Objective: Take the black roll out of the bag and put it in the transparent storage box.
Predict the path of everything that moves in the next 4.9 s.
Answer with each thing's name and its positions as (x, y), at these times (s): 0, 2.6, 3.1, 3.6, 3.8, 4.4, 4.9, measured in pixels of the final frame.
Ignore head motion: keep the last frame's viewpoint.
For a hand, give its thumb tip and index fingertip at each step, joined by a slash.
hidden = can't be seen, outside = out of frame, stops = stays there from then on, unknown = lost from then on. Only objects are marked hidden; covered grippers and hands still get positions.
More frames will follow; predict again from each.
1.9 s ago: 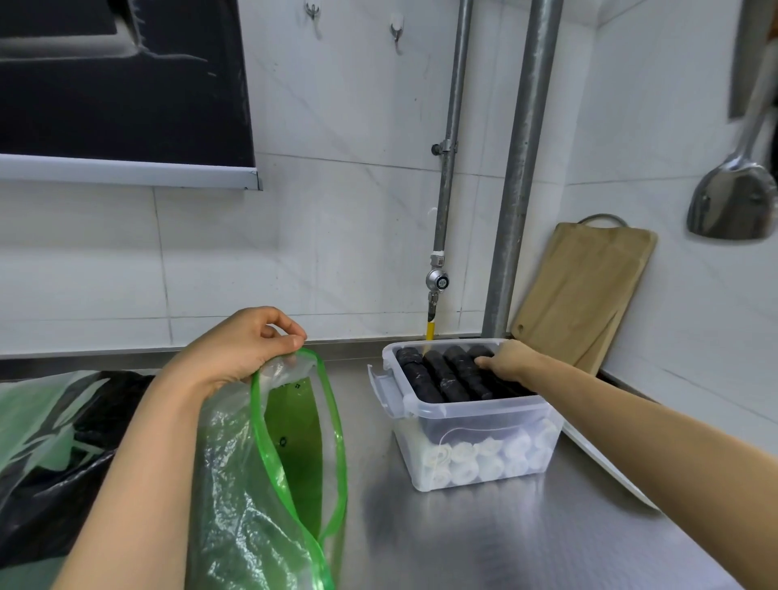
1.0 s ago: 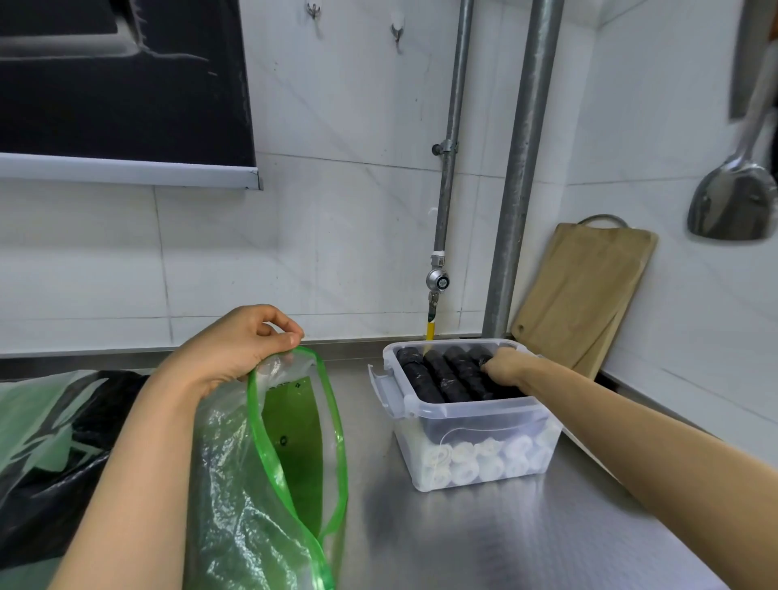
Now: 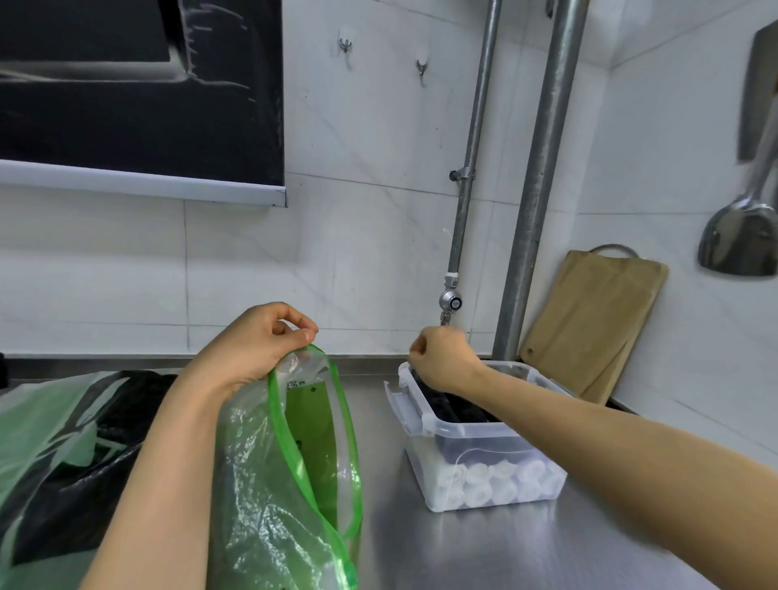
green plastic packaging bag: (225, 487) (23, 546) (72, 510) (128, 481) (139, 477) (152, 472) (153, 472)
black roll: hidden hidden (333, 441) (411, 382) (449, 362) (536, 353) (540, 384)
left hand: (317, 328)/(319, 329) (301, 324)/(303, 325) (304, 320)/(307, 320) (320, 325)/(324, 325) (325, 331)/(329, 333) (328, 332)/(330, 334) (331, 339)/(334, 341)

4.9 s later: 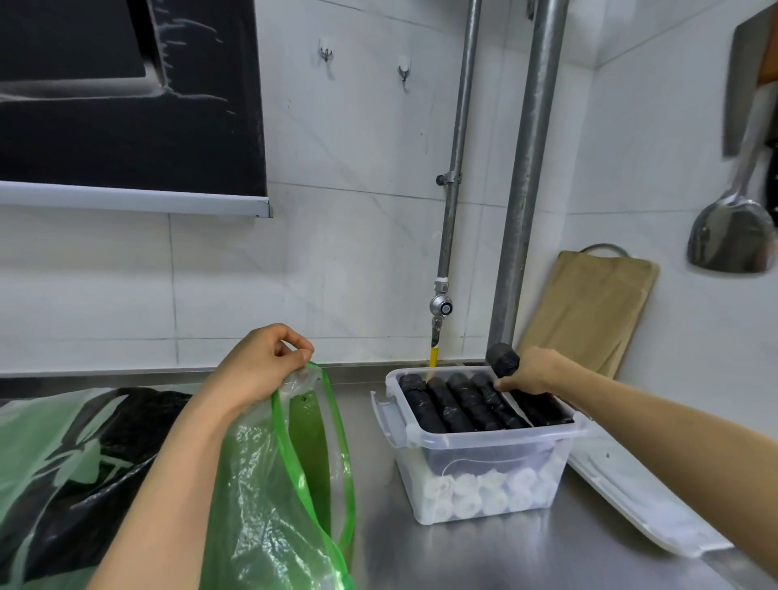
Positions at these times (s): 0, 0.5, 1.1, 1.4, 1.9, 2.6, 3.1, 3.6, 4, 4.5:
green plastic packaging bag: (122, 496) (117, 497) (110, 502) (111, 501) (116, 494) (204, 483) (129, 458) (203, 447) stops
left hand: (312, 350)/(315, 353) (310, 348)/(314, 349) (306, 346)/(309, 347) (309, 348)/(313, 349) (318, 358)/(319, 359) (314, 364)/(317, 368) (349, 365)/(335, 343) (423, 388)/(408, 352) (429, 409)/(416, 375) (444, 408)/(426, 381)
right hand: (491, 381)/(525, 382) (490, 359)/(515, 337) (508, 381)/(515, 377) (514, 376)/(516, 378) (509, 379)/(516, 368) (544, 382)/(529, 382) (546, 415)/(521, 377) (534, 396)/(514, 376) (503, 373)/(517, 382) (546, 421)/(522, 385)

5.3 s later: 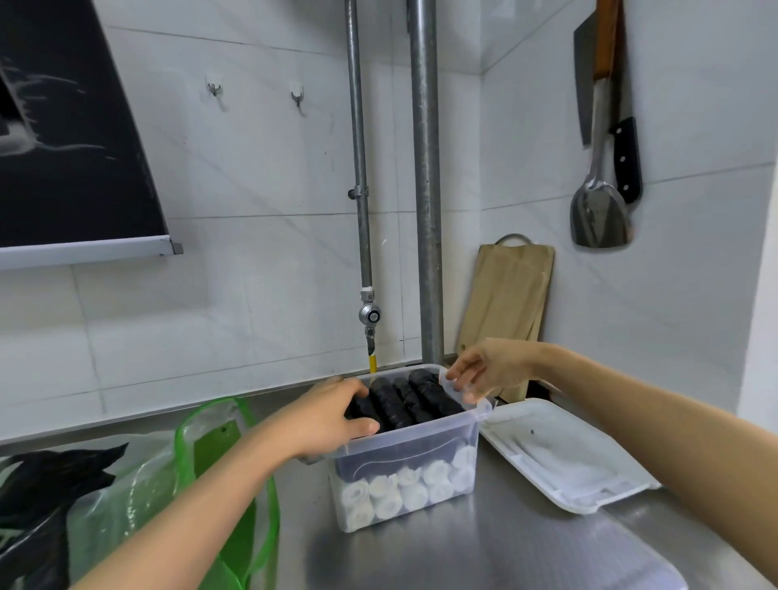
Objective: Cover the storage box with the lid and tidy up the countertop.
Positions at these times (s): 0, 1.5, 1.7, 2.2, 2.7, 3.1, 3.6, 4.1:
white lid with gray handle: (562, 453) (550, 446) (549, 446) (552, 439) (554, 430) (507, 389) (421, 331) (400, 372)
left hand: (382, 418)/(372, 386) (528, 484)/(544, 452) (522, 486)/(545, 448) (542, 463)/(559, 449) (526, 417)/(521, 416) (441, 410)/(432, 380) (332, 348)/(303, 319) (317, 387)/(309, 376)
right hand: (466, 404)/(449, 380) (615, 515)/(602, 497) (612, 514)/(605, 495) (611, 468)/(610, 452) (572, 387)/(566, 360) (541, 284)/(526, 289) (471, 287)/(476, 313) (446, 347)/(461, 353)

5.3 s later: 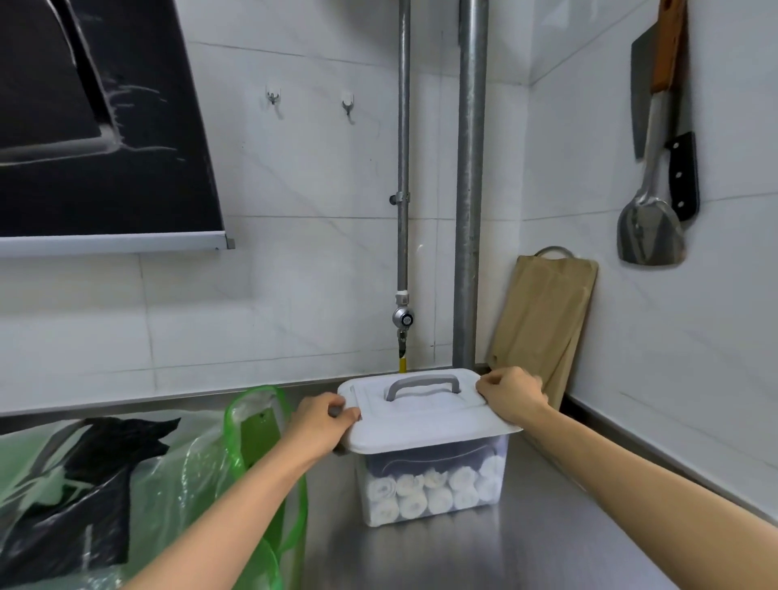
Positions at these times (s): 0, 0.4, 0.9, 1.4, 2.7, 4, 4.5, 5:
transparent storage box: (430, 465) (430, 465) (430, 465) (431, 464) (364, 414) (346, 392) stops
white lid with gray handle: (427, 408) (428, 406) (425, 406) (425, 406) (361, 371) (344, 356) stops
left hand: (357, 407)/(346, 399) (379, 407)/(356, 427) (383, 411)/(351, 397) (371, 414)/(357, 389) (301, 378)/(300, 364) (286, 366)/(285, 352) (292, 361)/(287, 354) (231, 337)/(224, 321)
right hand: (481, 380)/(476, 383) (481, 390)/(499, 409) (482, 390)/(490, 384) (487, 388)/(485, 380) (412, 358)/(412, 360) (388, 342)/(389, 343) (391, 345)/(389, 356) (292, 371)/(299, 392)

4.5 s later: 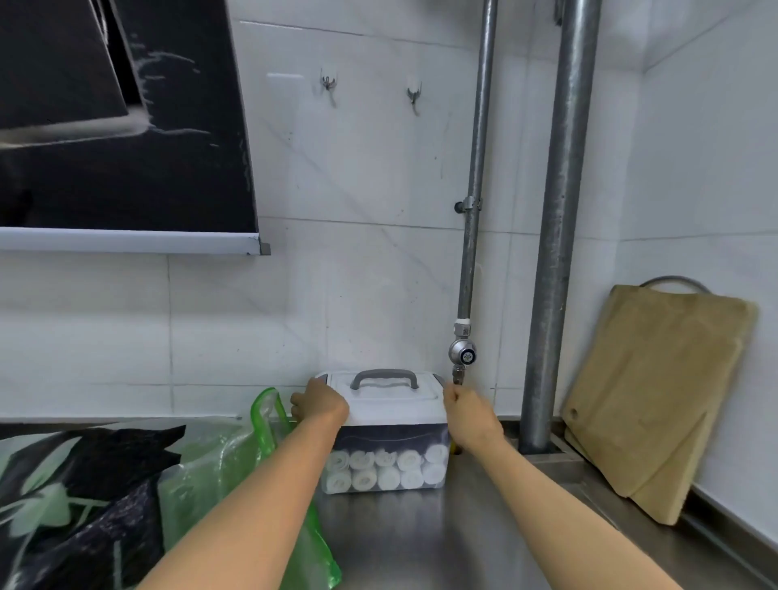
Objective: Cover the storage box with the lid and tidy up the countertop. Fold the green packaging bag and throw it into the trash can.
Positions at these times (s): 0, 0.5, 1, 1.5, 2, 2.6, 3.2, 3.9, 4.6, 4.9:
green plastic packaging bag: (122, 505) (99, 522) (108, 558) (314, 581) outside outside outside outside outside outside
left hand: (323, 397)/(319, 386) (249, 367)/(244, 344) (108, 451)/(105, 448) (304, 505)/(282, 467) outside/(353, 547) (336, 588)/(343, 538) (280, 554)/(287, 513) (280, 556)/(285, 513) outside outside
right hand: (447, 389)/(443, 402) (320, 420)/(326, 451) (242, 513)/(252, 491) (564, 588)/outside outside outside/(363, 568) (318, 579)/(343, 527) (505, 525)/(523, 497) outside outside

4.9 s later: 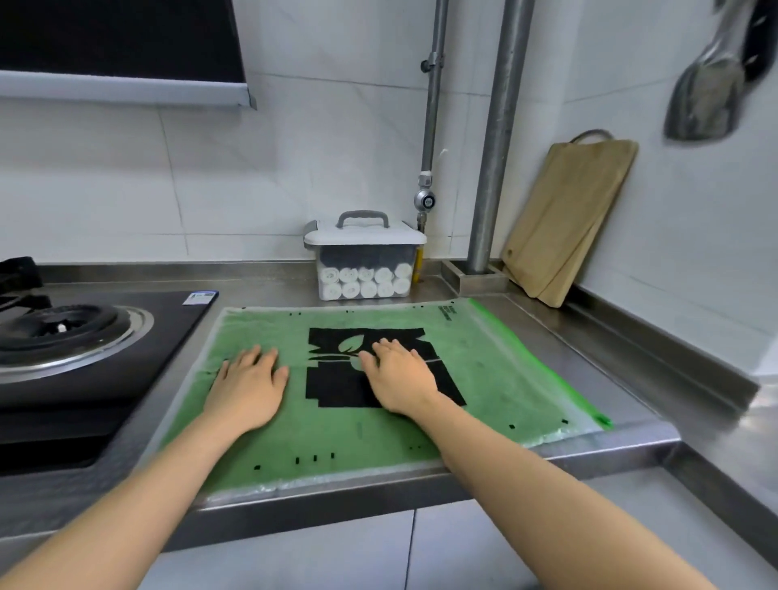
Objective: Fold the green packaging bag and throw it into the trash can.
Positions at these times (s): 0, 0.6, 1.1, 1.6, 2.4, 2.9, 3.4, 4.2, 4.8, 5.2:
green plastic packaging bag: (371, 380) (380, 376) (420, 420) (412, 436) (404, 475) (399, 467) (400, 467) (384, 331) (393, 320) (391, 337)
left hand: (285, 361)/(274, 340) (301, 364)/(279, 341) (345, 387)/(341, 350) (348, 359)/(337, 340) (347, 463)/(365, 394) (299, 521)/(307, 445) (290, 528)/(340, 468) (290, 261)/(251, 264) (275, 328)/(300, 319) (308, 361)/(308, 336)
right hand: (364, 352)/(374, 343) (463, 349)/(474, 344) (435, 355)/(424, 342) (430, 368)/(431, 355) (483, 450)/(461, 400) (490, 479)/(473, 416) (512, 466)/(498, 440) (499, 271)/(504, 268) (495, 365)/(494, 353) (468, 399)/(472, 382)

